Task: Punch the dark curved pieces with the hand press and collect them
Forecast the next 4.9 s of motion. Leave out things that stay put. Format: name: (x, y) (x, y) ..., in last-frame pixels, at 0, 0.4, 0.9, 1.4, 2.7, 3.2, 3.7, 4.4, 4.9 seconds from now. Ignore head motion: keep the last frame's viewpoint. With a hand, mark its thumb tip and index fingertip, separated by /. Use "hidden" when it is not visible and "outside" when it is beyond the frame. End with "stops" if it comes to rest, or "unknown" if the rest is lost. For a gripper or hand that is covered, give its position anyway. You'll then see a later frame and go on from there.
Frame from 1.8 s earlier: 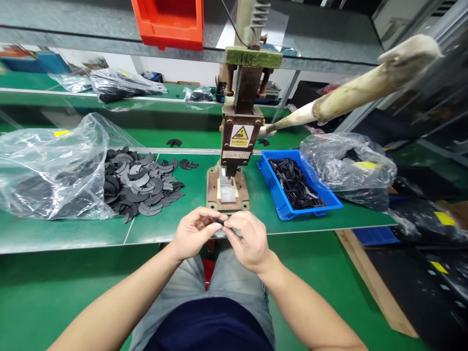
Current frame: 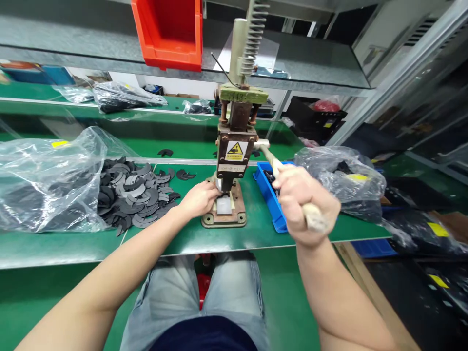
cream press lever handle: (287, 181) (274, 185) stops
dark curved piece: hidden hidden (174, 179) (180, 178) (219, 198) (219, 198) (218, 198) (222, 195) (222, 195)
dark curved piece: (185, 175) (185, 175) (185, 175) (185, 175) (185, 175) (185, 175) (185, 175) (190, 174) (199, 182)
left hand: (215, 195)/(222, 196) (194, 180)/(199, 176) (179, 180)/(189, 174) (182, 183)/(186, 174) (223, 191)/(213, 191) (222, 190)/(213, 192) (227, 192)/(219, 190) (190, 181)/(191, 175) (210, 184)/(199, 186)
right hand: (279, 195)/(287, 210) (270, 214)/(272, 221) stops

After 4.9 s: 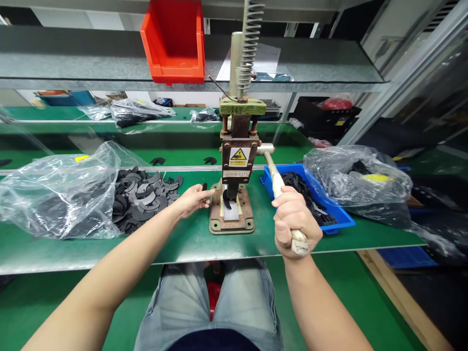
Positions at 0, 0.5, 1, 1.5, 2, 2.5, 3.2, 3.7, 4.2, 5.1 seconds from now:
cream press lever handle: (279, 189) (281, 189) (278, 189) (279, 189) (279, 189) (278, 188) (319, 129) stops
thin black plastic clip: hidden hidden hidden hidden hidden hidden (223, 211) (226, 238) (222, 240) (230, 250)
dark curved piece: (227, 202) (227, 202) (227, 202) (227, 202) (227, 202) (227, 202) (214, 212) (219, 240) (212, 240) (219, 258)
dark curved piece: (205, 189) (219, 199) (208, 199) (217, 194) (219, 194) (219, 195) (203, 210) (207, 238) (204, 240) (214, 248)
left hand: (216, 190)/(205, 193) (221, 191)/(219, 193) (211, 197)/(210, 195) (224, 197)/(217, 200) (223, 198)/(217, 199) (225, 199)/(218, 199) (212, 210)/(200, 214) (218, 237)/(205, 240) (210, 226)/(204, 226) (222, 245)/(220, 249)
right hand: (276, 221)/(279, 230) (276, 219)/(281, 231) (276, 219)/(279, 230) (277, 219)/(279, 230) (278, 220)/(280, 230) (277, 220)/(279, 230) (246, 209)/(248, 200) (215, 239)/(217, 239) (219, 242)/(217, 238) (227, 253)/(225, 250)

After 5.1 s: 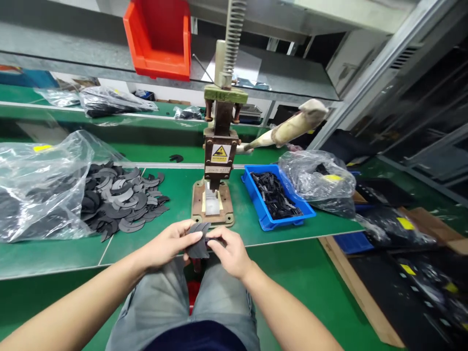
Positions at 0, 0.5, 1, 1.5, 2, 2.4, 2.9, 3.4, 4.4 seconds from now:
cream press lever handle: (284, 132) (284, 132) (284, 132) (284, 132) (284, 132) (284, 132) (284, 132) (284, 132) (272, 157)
thin black plastic clip: (211, 239) (244, 185) hidden hidden hidden hidden hidden hidden hidden
dark curved piece: (201, 246) (238, 189) hidden hidden hidden hidden hidden hidden hidden
dark curved piece: (196, 237) (237, 187) hidden hidden hidden hidden hidden hidden hidden
thin black plastic clip: hidden hidden hidden hidden (277, 200) (242, 219) (211, 239) (211, 241) (212, 195)
left hand: (204, 234)/(202, 239) (187, 218)/(182, 226) (187, 220)/(185, 227) (191, 227)/(186, 232) (191, 228)/(186, 231) (202, 230)/(202, 222) (206, 247)/(212, 239) (212, 242)/(204, 244) (209, 195)/(210, 197)
right hand: (209, 241)/(206, 239) (246, 186)/(244, 187) (249, 148)/(254, 145) (273, 207)/(276, 202) (274, 200)/(277, 197) (242, 223)/(236, 203) (220, 242)/(216, 217) (216, 245)/(206, 223) (269, 152)/(274, 169)

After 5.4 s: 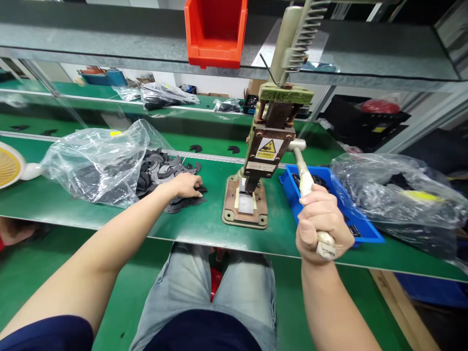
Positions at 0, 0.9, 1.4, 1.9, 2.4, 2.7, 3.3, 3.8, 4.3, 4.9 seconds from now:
dark curved piece: (198, 189) (241, 199) (241, 199) (245, 196) stops
dark curved piece: hidden hidden hidden (198, 199) (194, 197) (193, 197) (209, 189) (231, 189) (235, 190) (236, 191)
left hand: (201, 195)/(201, 186) (247, 191)/(237, 191) (250, 194)/(243, 190) (231, 173)/(229, 172) (193, 202)/(200, 196) (188, 203)/(200, 197) (209, 196)/(204, 192) (236, 189)/(226, 187) (243, 187)/(234, 188) (244, 193)/(234, 191)

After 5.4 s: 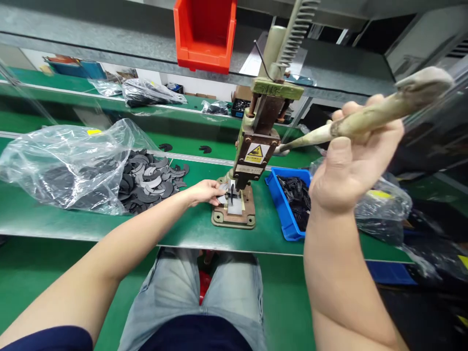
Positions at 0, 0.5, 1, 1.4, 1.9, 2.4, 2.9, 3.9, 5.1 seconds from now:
cream press lever handle: (358, 121) (358, 137) stops
thin black plastic clip: (233, 196) (232, 222) (231, 226) (231, 233) (245, 231) hidden hidden hidden hidden
dark curved piece: (232, 195) (227, 222) (223, 222) (226, 229) (238, 238) hidden hidden hidden hidden
dark curved piece: (223, 193) (213, 220) (212, 222) (219, 230) (233, 234) hidden hidden hidden hidden
thin black plastic clip: hidden hidden hidden hidden hidden hidden hidden (313, 208) (233, 244)
left hand: (231, 192)/(220, 192) (225, 220)/(212, 219) (221, 212)/(212, 209) (228, 223)/(209, 226) (231, 226)/(224, 231) (218, 228)/(209, 234) (217, 228)/(209, 234) (217, 230)/(210, 235) (233, 251)/(223, 247)
right hand: (348, 144)/(370, 116) (219, 221)/(222, 221) (226, 228)/(225, 223) (226, 235)/(224, 233) (247, 229)/(245, 229) (284, 155)/(286, 153) (294, 187)/(298, 184) (310, 211)/(307, 202) (240, 248)/(235, 230)

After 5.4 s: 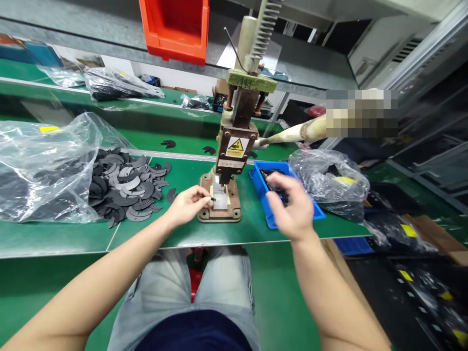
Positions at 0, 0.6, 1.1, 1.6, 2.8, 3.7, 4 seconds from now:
cream press lever handle: (322, 127) (290, 167) (271, 180) (271, 180) (274, 181) (268, 180) (267, 179)
thin black plastic clip: (212, 199) (220, 190) hidden hidden hidden hidden hidden
dark curved piece: (172, 195) (172, 195) (172, 195) (187, 227) (217, 193) (213, 187) (213, 187)
dark curved piece: hidden hidden hidden hidden hidden (134, 215) (161, 239)
left hand: (212, 199)/(209, 197) (216, 190)/(219, 192) (178, 183)/(184, 179) (186, 246)/(193, 222) (222, 189)/(216, 187) (145, 221)/(142, 208) (159, 252)/(165, 236)
right hand: (270, 195)/(272, 176) (294, 179)/(294, 185) (270, 211)/(268, 215) (269, 210)/(269, 214) (271, 211)/(269, 216) (269, 207)/(268, 212) (268, 208)/(269, 213)

